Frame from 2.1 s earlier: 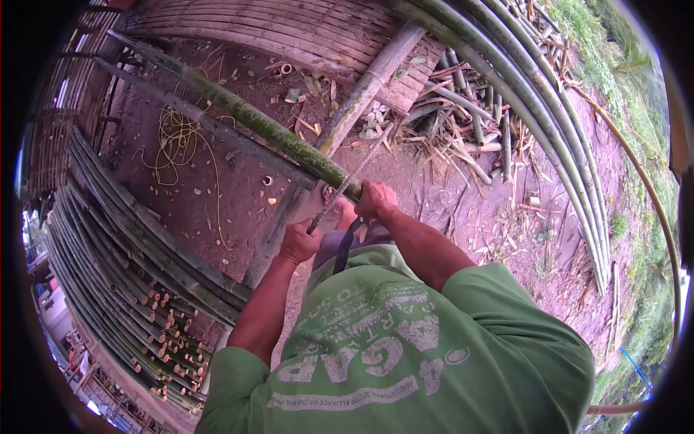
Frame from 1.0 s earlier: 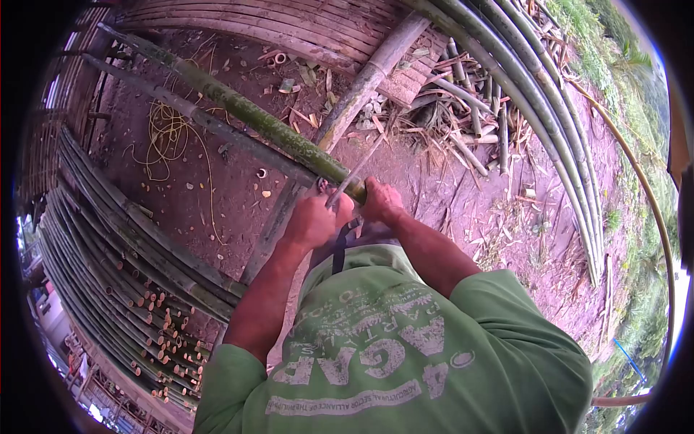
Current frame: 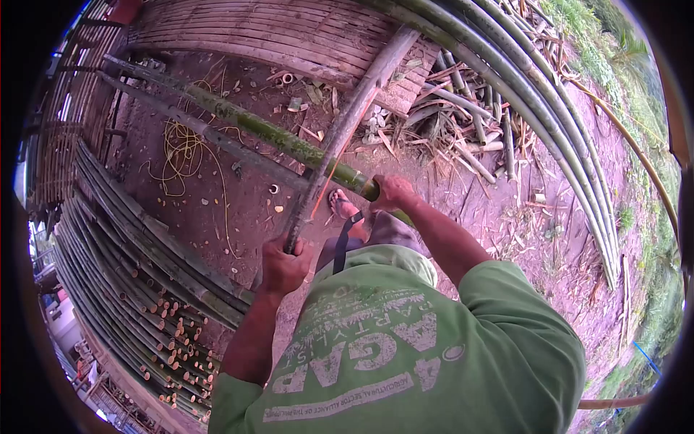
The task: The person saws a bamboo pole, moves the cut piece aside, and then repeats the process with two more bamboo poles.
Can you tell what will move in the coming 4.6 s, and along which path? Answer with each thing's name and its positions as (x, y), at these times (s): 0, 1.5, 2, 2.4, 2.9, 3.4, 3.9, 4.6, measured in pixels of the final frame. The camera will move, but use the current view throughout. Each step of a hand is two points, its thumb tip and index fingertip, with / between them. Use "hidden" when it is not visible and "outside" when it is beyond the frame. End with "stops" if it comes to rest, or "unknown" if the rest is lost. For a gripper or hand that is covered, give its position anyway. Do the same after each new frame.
bow saw: (320, 179) (371, 154) (369, 161) (330, 216) (388, 161) (350, 188) (263, 285) (254, 329)
mossy green bamboo pole: (247, 120) (252, 122) (247, 118) (250, 117) (242, 123) (242, 123) (203, 91) (183, 166)
left hand: (308, 244)/(293, 255) (340, 210)/(334, 214) (343, 210)/(338, 212) (297, 278)/(293, 278) (355, 207)/(356, 199) (313, 249)/(306, 250) (308, 332)/(307, 343) (298, 363)/(297, 372)
right hand: (374, 209)/(377, 188) (376, 208)/(375, 193) (374, 206)/(375, 190) (375, 205)/(376, 191) (439, 225)/(445, 212) (556, 40)/(573, 7) (343, 174)/(351, 147) (312, 258)/(318, 235)

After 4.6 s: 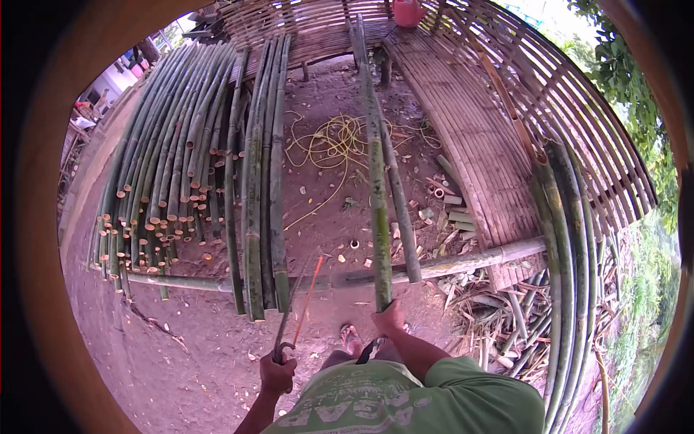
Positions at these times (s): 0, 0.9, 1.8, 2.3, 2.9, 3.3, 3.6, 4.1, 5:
bow saw: (297, 306) (265, 331) (315, 303) (392, 295) (425, 286) (428, 285) (411, 283) (395, 277) (389, 271)
mossy green bamboo pole: (376, 168) (321, 161) (308, 168) stops
green bamboo pole with a yellow scar: (567, 288) (567, 288) (567, 288) (567, 288) (573, 314) (569, 314) (552, 314) (476, 313) (414, 212)
left hand: (294, 361)/(285, 365) (276, 380)/(269, 385) (290, 356)/(282, 357) (372, 338)/(364, 335) (411, 324)/(407, 317) (415, 323)/(411, 319) (401, 325)/(392, 325) (389, 323)/(380, 326) (378, 312)/(371, 309)
right hand: (370, 313)/(388, 304) (363, 315)/(380, 296) (433, 356)/(443, 350) (530, 340)/(543, 333) (560, 319)/(566, 318) (561, 323)/(573, 315) (550, 337)/(560, 332) (483, 356)/(492, 343) (485, 354)/(502, 332)

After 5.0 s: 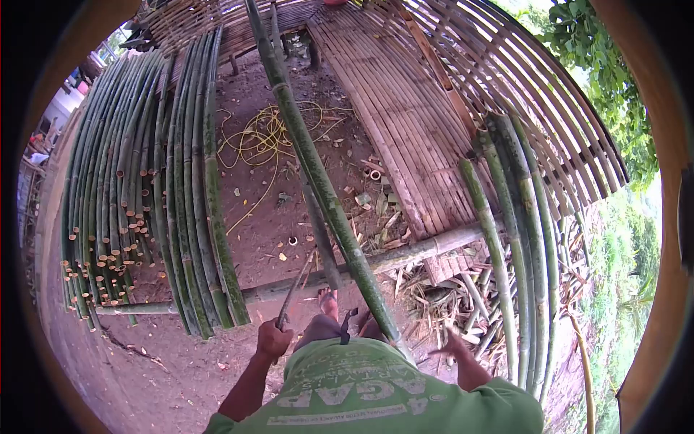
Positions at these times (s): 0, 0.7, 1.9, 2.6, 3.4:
bow saw: (297, 288) (328, 289) (314, 285) (301, 279) (377, 278)
green bamboo pole with a yellow scar: (331, 212) (355, 209) (358, 183) (360, 195) (364, 207)
left hand: (290, 332)/(285, 328) (318, 331)/(310, 328) (298, 332)/(290, 329) (285, 333)/(271, 331) (328, 310)/(320, 309)
right hand: (427, 353)/(447, 326) (411, 355)/(419, 347) (405, 353)/(416, 337) (410, 354)/(421, 340) (412, 349)/(419, 337)

